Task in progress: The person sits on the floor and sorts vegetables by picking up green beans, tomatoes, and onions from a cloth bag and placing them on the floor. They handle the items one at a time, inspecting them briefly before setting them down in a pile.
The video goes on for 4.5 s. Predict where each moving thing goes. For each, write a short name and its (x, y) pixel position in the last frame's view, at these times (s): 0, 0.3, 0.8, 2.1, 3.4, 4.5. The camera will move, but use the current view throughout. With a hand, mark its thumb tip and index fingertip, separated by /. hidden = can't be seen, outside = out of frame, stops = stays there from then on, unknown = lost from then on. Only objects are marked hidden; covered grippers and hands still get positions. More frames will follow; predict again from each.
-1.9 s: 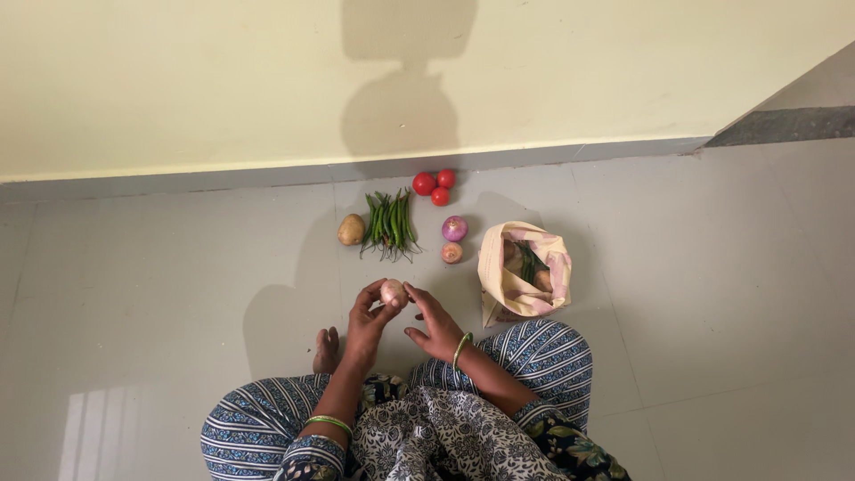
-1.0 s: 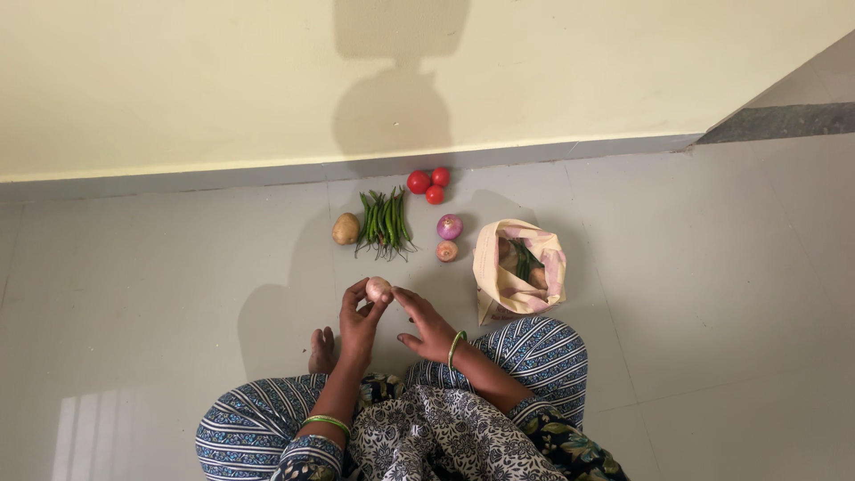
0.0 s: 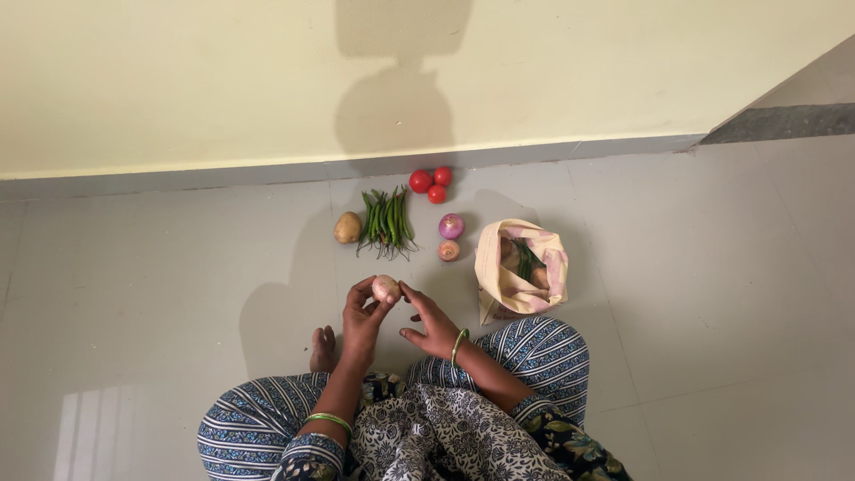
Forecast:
pale pink onion: (385, 289) (386, 287) (410, 299) (375, 288) (412, 305) (407, 301)
left hand: (392, 298)/(376, 279) (394, 298)/(377, 279) (412, 315)/(403, 287) (381, 298)/(367, 276) (413, 315)/(408, 287) (389, 300)/(404, 287)

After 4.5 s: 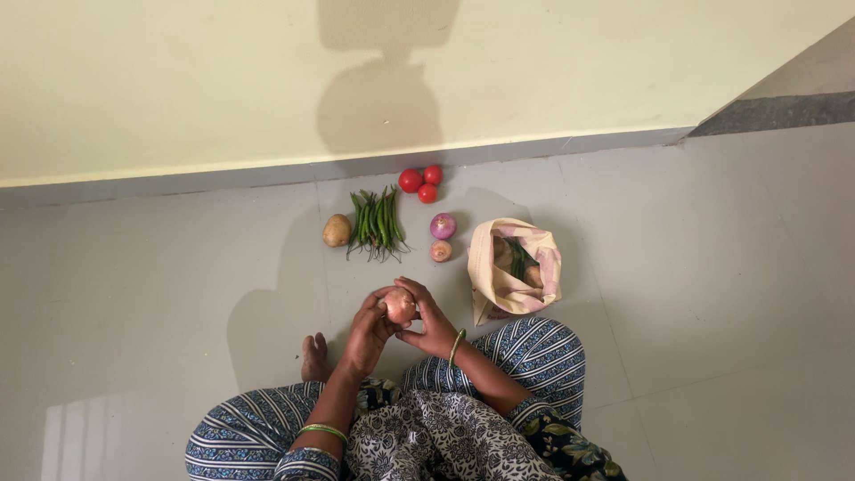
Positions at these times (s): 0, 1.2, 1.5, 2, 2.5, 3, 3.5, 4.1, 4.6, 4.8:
pale pink onion: (399, 305) (381, 292) (388, 299) (388, 299) (400, 307) (386, 295) (385, 291) (399, 302) (383, 287) (385, 290)
left hand: (382, 304)/(396, 290) (369, 294)/(372, 284) (387, 301)/(386, 289) (384, 301)/(378, 289) (402, 311)/(399, 294) (389, 302)/(383, 288) (380, 294)/(372, 280) (407, 311)/(398, 283) (384, 297)/(375, 280) (387, 300)/(380, 280)

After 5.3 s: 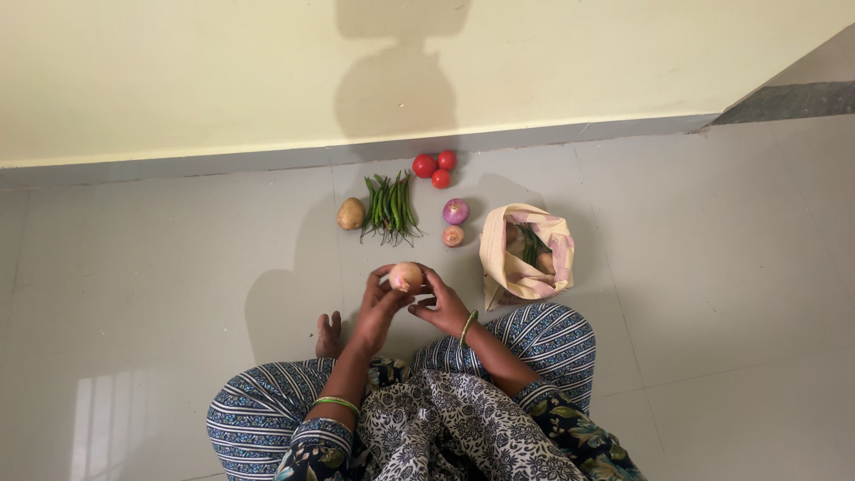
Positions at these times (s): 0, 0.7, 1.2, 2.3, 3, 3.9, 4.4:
pale pink onion: (406, 277) (417, 286) (387, 269) (402, 276) (393, 271) (465, 234) (477, 221)
left hand: (401, 288)/(394, 268) (421, 298)/(414, 271) (394, 281)/(378, 262) (403, 287)/(396, 268) (393, 279)/(387, 267) (403, 296)/(401, 284) (409, 293)/(409, 285)
right hand: (409, 310)/(412, 266) (408, 310)/(410, 267) (410, 313)/(405, 271) (408, 315)/(413, 261) (407, 314)/(408, 271) (458, 247)/(470, 220) (469, 231)/(484, 209)

